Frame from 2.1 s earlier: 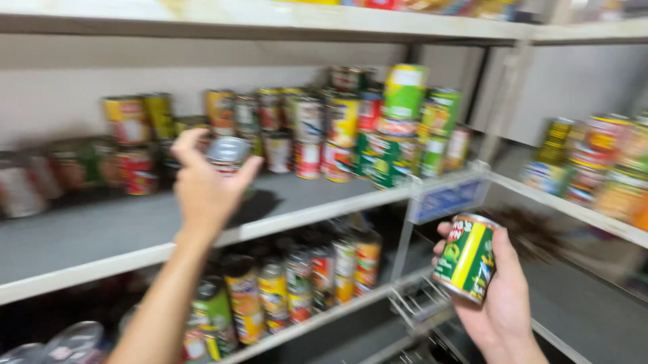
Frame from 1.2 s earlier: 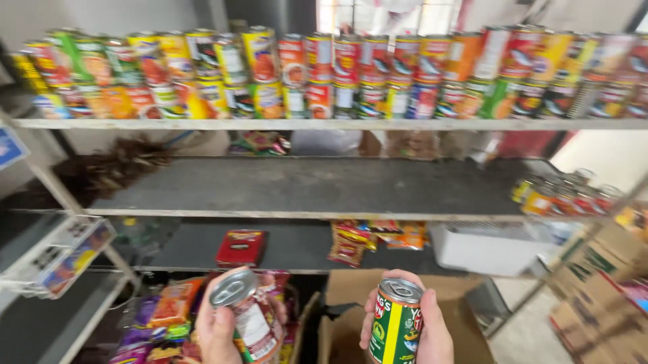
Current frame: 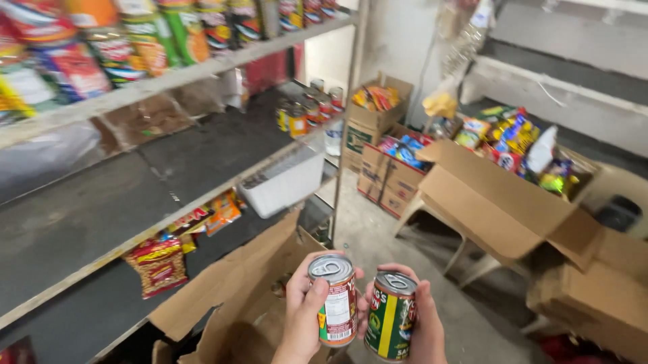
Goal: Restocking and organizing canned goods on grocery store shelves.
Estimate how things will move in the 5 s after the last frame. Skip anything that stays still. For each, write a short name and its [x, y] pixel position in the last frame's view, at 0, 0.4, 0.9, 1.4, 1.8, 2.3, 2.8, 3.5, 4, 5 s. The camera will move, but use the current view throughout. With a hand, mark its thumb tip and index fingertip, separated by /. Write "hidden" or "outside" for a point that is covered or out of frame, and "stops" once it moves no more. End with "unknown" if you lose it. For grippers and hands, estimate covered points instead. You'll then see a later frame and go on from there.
red and green pull-tab can with white nutrition panel: [334, 300] [450, 281] [532, 245] [432, 206] [345, 170] [286, 140] [279, 135] [274, 122] [273, 116] [274, 115]
green Young's Town sardine can with yellow stripe: [391, 315] [521, 294] [601, 252] [482, 199] [387, 143] [300, 77] [281, 63] [278, 82] [276, 75] [283, 65]
left hand: [321, 279]/[340, 255] [430, 263]/[442, 252] [505, 235]/[502, 226] [412, 204]/[411, 198] [332, 174]/[334, 170] [281, 152]/[272, 151] [261, 145]/[255, 140] [279, 132]/[260, 131] [279, 128]/[257, 122] [282, 129]/[253, 118]
right hand: [428, 282]/[383, 269] [540, 285]/[487, 270] [586, 252]/[539, 248] [474, 213]/[440, 218] [395, 170]/[367, 172] [301, 148]/[289, 129] [270, 119]/[258, 106] [268, 129]/[255, 117] [274, 122]/[265, 118] [277, 118]/[267, 112]

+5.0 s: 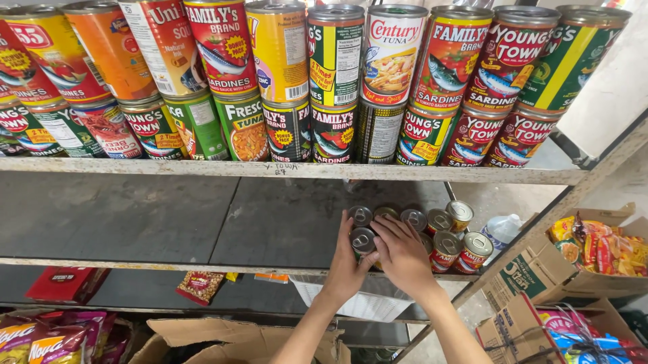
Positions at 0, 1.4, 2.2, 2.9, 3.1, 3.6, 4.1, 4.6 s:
red and green pull-tab can with white nutrition panel: [362, 245] [382, 262] hidden hidden hidden hidden hidden hidden
left hand: [378, 254]/[351, 216] [290, 291]/[284, 263] outside unknown
right hand: [377, 239]/[373, 222] [325, 292]/[313, 281] outside outside outside outside outside outside

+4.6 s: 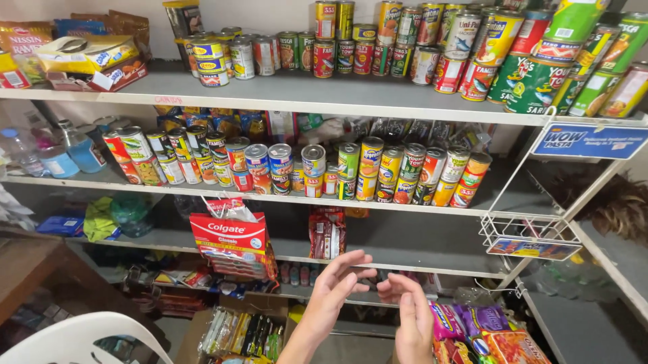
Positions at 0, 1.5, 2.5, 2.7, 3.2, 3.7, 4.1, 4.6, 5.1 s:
yellow-orange Argentina can: [390, 22] [390, 22] [390, 22] [390, 22] [390, 22] [388, 22] [387, 22] [380, 28] [363, 62]
green and yellow Young's Town can with gold lid: [409, 26] [409, 26] [409, 26] [409, 26] [409, 26] [409, 26] [403, 31] [408, 38] [414, 67]
left hand: [355, 275]/[362, 253] [392, 108]/[391, 89] [391, 46]/[390, 41] [391, 48]/[387, 43] [386, 44]/[389, 29] [383, 41]/outside [384, 37]/[383, 9] [397, 31]/[372, 5] [363, 35]/[346, 38]
right hand: [408, 293]/[391, 277] [412, 99]/[414, 92] [407, 49]/[416, 36] [410, 45]/[415, 30] [405, 41]/[407, 13] [399, 49]/[408, 6] [401, 40]/[412, 14] [401, 39]/[421, 14] [420, 47]/[410, 45]

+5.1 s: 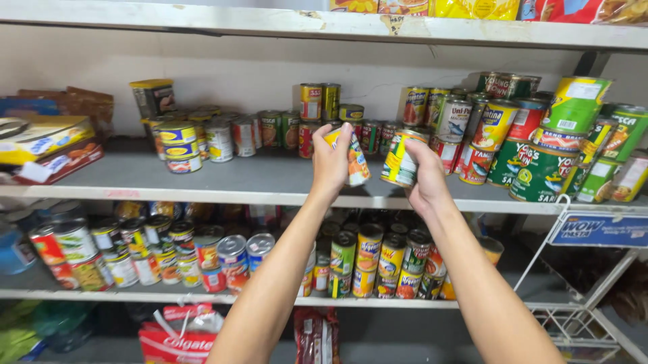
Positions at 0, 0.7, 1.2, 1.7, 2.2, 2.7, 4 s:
yellow-orange Argentina can: [349, 158] outside outside hidden hidden hidden hidden
green and yellow Young's Town can with gold lid: [404, 158] outside outside hidden hidden hidden hidden
left hand: [348, 127]/[329, 126] [383, 355]/[397, 331] outside unknown
right hand: [410, 141]/[399, 137] outside outside unknown

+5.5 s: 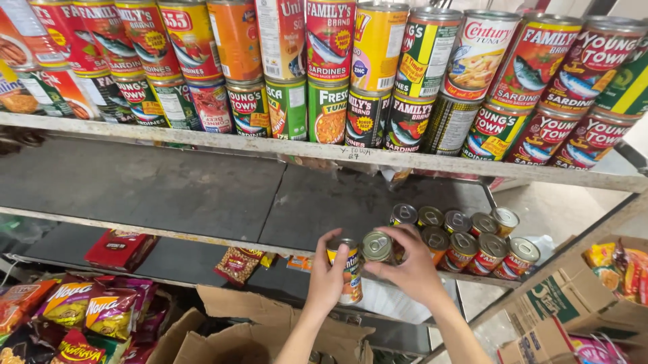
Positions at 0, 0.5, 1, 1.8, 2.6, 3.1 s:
yellow-orange Argentina can: [345, 271] [346, 261] [348, 248] [356, 222] [366, 228] [367, 235]
green and yellow Young's Town can with gold lid: [378, 253] [377, 224] [372, 215] [364, 205] stops
left hand: [344, 245]/[340, 231] [347, 238]/[341, 224] [358, 236]/[347, 215] [365, 224]/[349, 200] [375, 228]/[356, 200] [357, 212]/[353, 202]
right hand: [369, 267]/[379, 231] [371, 236]/[376, 206] [371, 225]/[374, 197] [384, 214]/[384, 207] [387, 219]/[385, 206] [384, 228]/[378, 213]

